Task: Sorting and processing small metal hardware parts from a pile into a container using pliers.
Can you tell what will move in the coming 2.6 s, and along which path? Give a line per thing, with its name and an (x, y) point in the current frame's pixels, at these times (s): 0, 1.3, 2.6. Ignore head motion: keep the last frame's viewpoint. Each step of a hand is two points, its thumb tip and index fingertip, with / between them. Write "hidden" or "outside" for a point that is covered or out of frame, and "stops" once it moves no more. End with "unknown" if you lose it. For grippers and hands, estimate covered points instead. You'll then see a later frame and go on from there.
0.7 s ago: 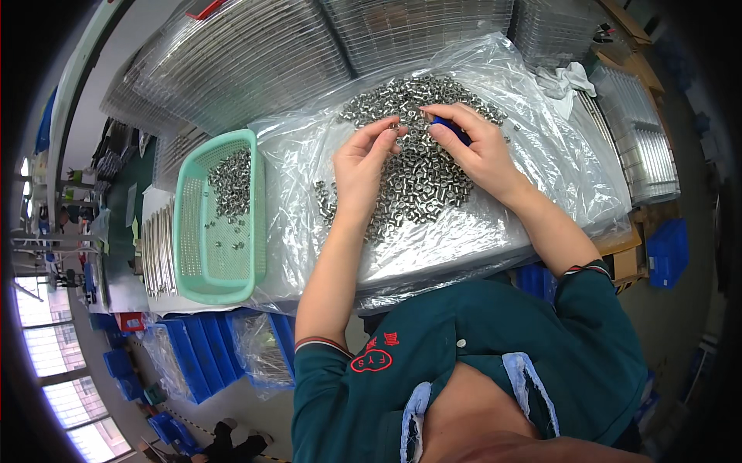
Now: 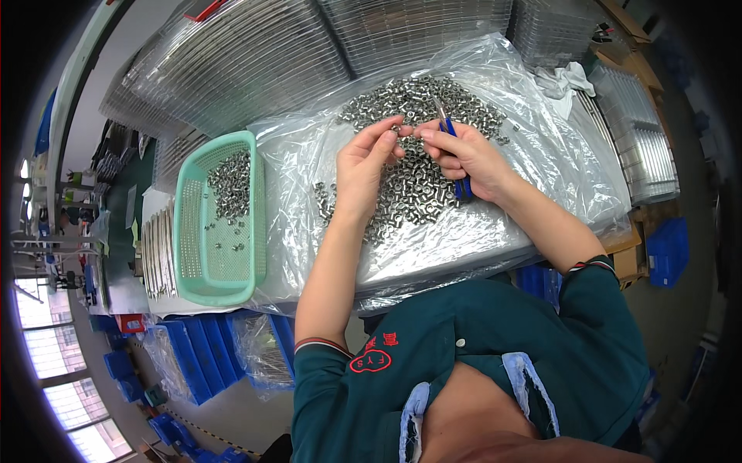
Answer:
blue-handled pliers: (453, 150) (451, 158) (471, 118)
left hand: (392, 132)/(398, 118) (394, 143)/(392, 136) (227, 156)/(245, 140)
right hand: (428, 130)/(420, 137) (429, 128)/(412, 143) (459, 94)/(444, 80)

